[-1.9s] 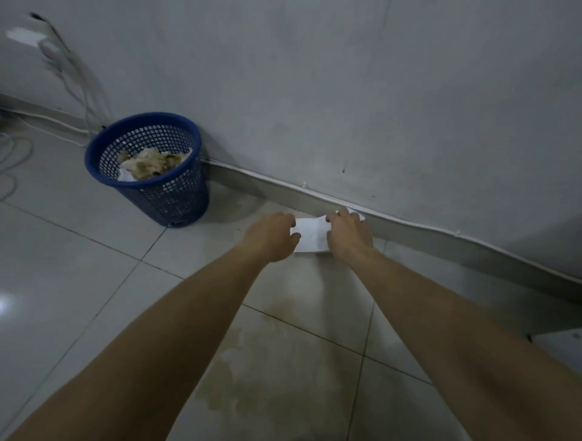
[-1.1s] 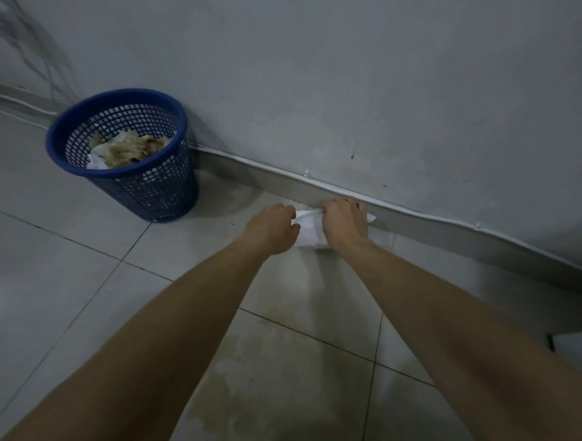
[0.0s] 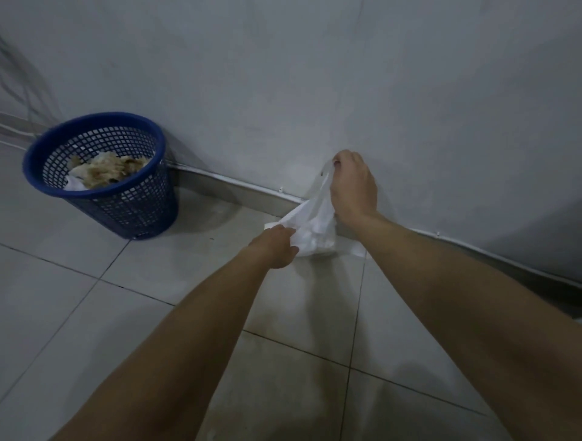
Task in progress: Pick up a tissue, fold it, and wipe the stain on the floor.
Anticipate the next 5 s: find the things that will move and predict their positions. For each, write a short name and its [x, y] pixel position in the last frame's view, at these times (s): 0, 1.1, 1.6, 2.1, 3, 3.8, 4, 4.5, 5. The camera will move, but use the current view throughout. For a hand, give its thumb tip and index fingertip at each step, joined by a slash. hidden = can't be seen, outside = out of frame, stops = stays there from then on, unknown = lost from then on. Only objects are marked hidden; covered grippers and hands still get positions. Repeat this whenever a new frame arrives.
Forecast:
white tissue: [311, 214] [290, 220] [256, 278] [241, 306] [190, 347] [190, 364] [186, 357] [189, 356] [194, 350]
left hand: [298, 247]/[290, 226] [274, 207]/[277, 216] [229, 244]/[240, 253] [198, 283]/[202, 285] [153, 344]/[149, 360] [186, 376]/[175, 348] [196, 382]/[185, 355] [200, 384]/[187, 352] [199, 375]/[195, 344]
right hand: [343, 163]/[338, 164] [281, 212]/[281, 184] [280, 250]/[274, 256] [260, 295]/[269, 272] [210, 311]/[211, 314] [200, 365]/[197, 332] [200, 377]/[198, 341] [202, 378]/[201, 340] [210, 367]/[209, 335]

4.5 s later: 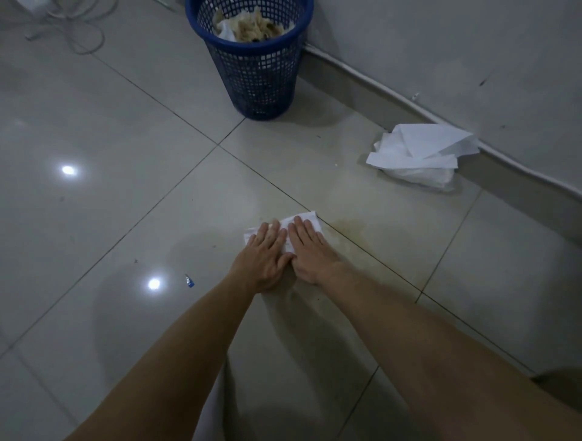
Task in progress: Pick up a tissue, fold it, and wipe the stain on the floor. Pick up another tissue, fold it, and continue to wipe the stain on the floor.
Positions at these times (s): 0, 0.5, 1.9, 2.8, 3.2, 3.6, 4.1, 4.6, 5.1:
white tissue: [286, 230] [287, 228] [289, 235] [308, 243] stops
white tissue: [423, 145] [423, 145] [423, 145] [423, 145] [405, 150] [411, 149] [416, 141] [417, 151] [421, 154]
left hand: [292, 253]/[283, 227] [291, 247]/[290, 223] [269, 247]/[271, 225] [378, 160]/[375, 142] [395, 161]/[393, 140] [383, 158]/[382, 156] [389, 170]/[392, 139] [385, 179]/[391, 155] [393, 170]/[415, 150]
right hand: [290, 251]/[294, 222] [294, 247]/[296, 223] [302, 240]/[301, 215] [414, 164]/[411, 150] [438, 153]/[441, 125] [411, 172]/[417, 158] [445, 137]/[443, 140] [460, 140]/[455, 144] [466, 141]/[458, 144]

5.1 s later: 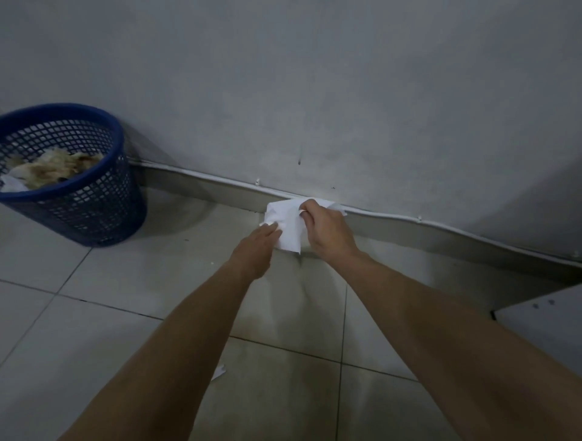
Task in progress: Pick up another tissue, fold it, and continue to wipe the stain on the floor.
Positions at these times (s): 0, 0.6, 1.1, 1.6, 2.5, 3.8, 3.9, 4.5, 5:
white tissue: [288, 223] [297, 228] [301, 245] [266, 269] [248, 340] [252, 332] [254, 332] [256, 324] [255, 322]
left hand: [266, 250]/[277, 225] [303, 255]/[291, 219] [279, 213]/[283, 217] [242, 274]/[232, 256] [216, 346]/[216, 337] [222, 337]/[222, 318] [241, 350]/[247, 328] [249, 356]/[248, 324] [246, 342]/[247, 325]
right hand: [307, 210]/[304, 213] [311, 189]/[306, 195] [324, 251]/[320, 242] [285, 258]/[300, 251] [282, 347]/[281, 339] [271, 332]/[282, 302] [261, 346]/[266, 315] [253, 352]/[261, 318] [252, 347]/[261, 325]

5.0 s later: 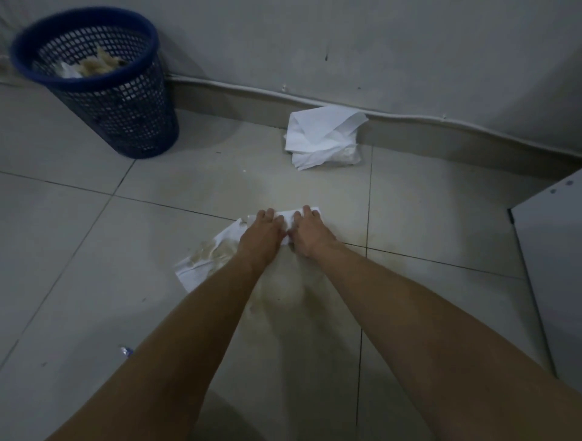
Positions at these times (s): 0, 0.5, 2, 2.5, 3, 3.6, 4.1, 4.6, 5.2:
white tissue: [286, 223] [285, 221] [271, 224] [265, 226] [271, 217] [238, 231] [263, 239] [215, 234] [221, 227]
left hand: [283, 228]/[281, 218] [280, 228]/[276, 218] [255, 233]/[251, 222] [207, 236]/[208, 219] [198, 233]/[194, 220] [186, 241]/[188, 220] [186, 240]/[189, 217] [190, 245]/[189, 230] [183, 236]/[182, 227]
right hand: [287, 236]/[293, 223] [289, 233]/[298, 212] [265, 229]/[294, 210] [250, 238]/[286, 214] [266, 224]/[289, 209] [244, 246]/[245, 230] [268, 252]/[271, 228] [222, 250]/[220, 231] [226, 246]/[227, 223]

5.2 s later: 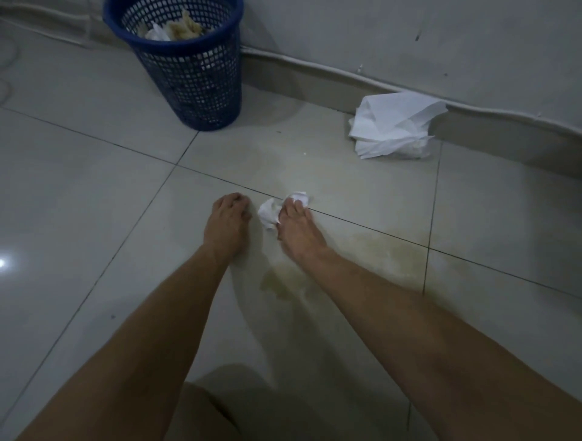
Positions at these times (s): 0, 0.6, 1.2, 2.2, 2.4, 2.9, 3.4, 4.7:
white tissue: [279, 209] [298, 236] [296, 253] [292, 273] [289, 277] [336, 303] [339, 295] [283, 253]
left hand: [243, 214]/[241, 204] [248, 225]/[245, 203] [248, 225]/[244, 203] [289, 283]/[286, 282] [274, 289]/[282, 282] [324, 311]/[322, 310] [330, 309]/[329, 309] [285, 268]/[281, 262]
right hand: [282, 229]/[285, 205] [301, 251]/[301, 227] [302, 264]/[302, 239] [320, 250]/[315, 225] [322, 250]/[317, 225] [332, 245]/[318, 224] [337, 248]/[319, 225] [322, 251]/[312, 222]

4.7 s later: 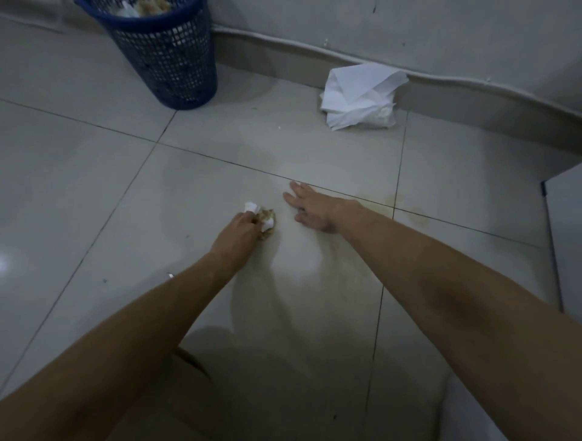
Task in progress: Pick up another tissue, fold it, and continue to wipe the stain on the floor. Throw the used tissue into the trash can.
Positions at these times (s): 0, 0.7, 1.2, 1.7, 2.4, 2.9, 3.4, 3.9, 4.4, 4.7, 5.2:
white tissue: [261, 218] [282, 215] [285, 226] [337, 278] [263, 222] [295, 179] [268, 91] outside hidden hidden hidden
left hand: [263, 231]/[260, 227] [285, 218]/[285, 218] [281, 235]/[280, 229] [326, 298]/[327, 294] [261, 219]/[262, 220] [295, 179]/[291, 174] [234, 99]/[239, 99] [159, 26]/[169, 9] [159, 34]/[168, 23] [168, 27]/[170, 21] [340, 35]/[336, 27]
right hand: [297, 215]/[288, 190] [303, 211]/[289, 191] [302, 210]/[289, 193] [302, 208]/[288, 191] [321, 154]/[318, 148] [296, 179]/[289, 172] [266, 92]/[263, 85] outside outside outside [404, 20]/[392, 18]

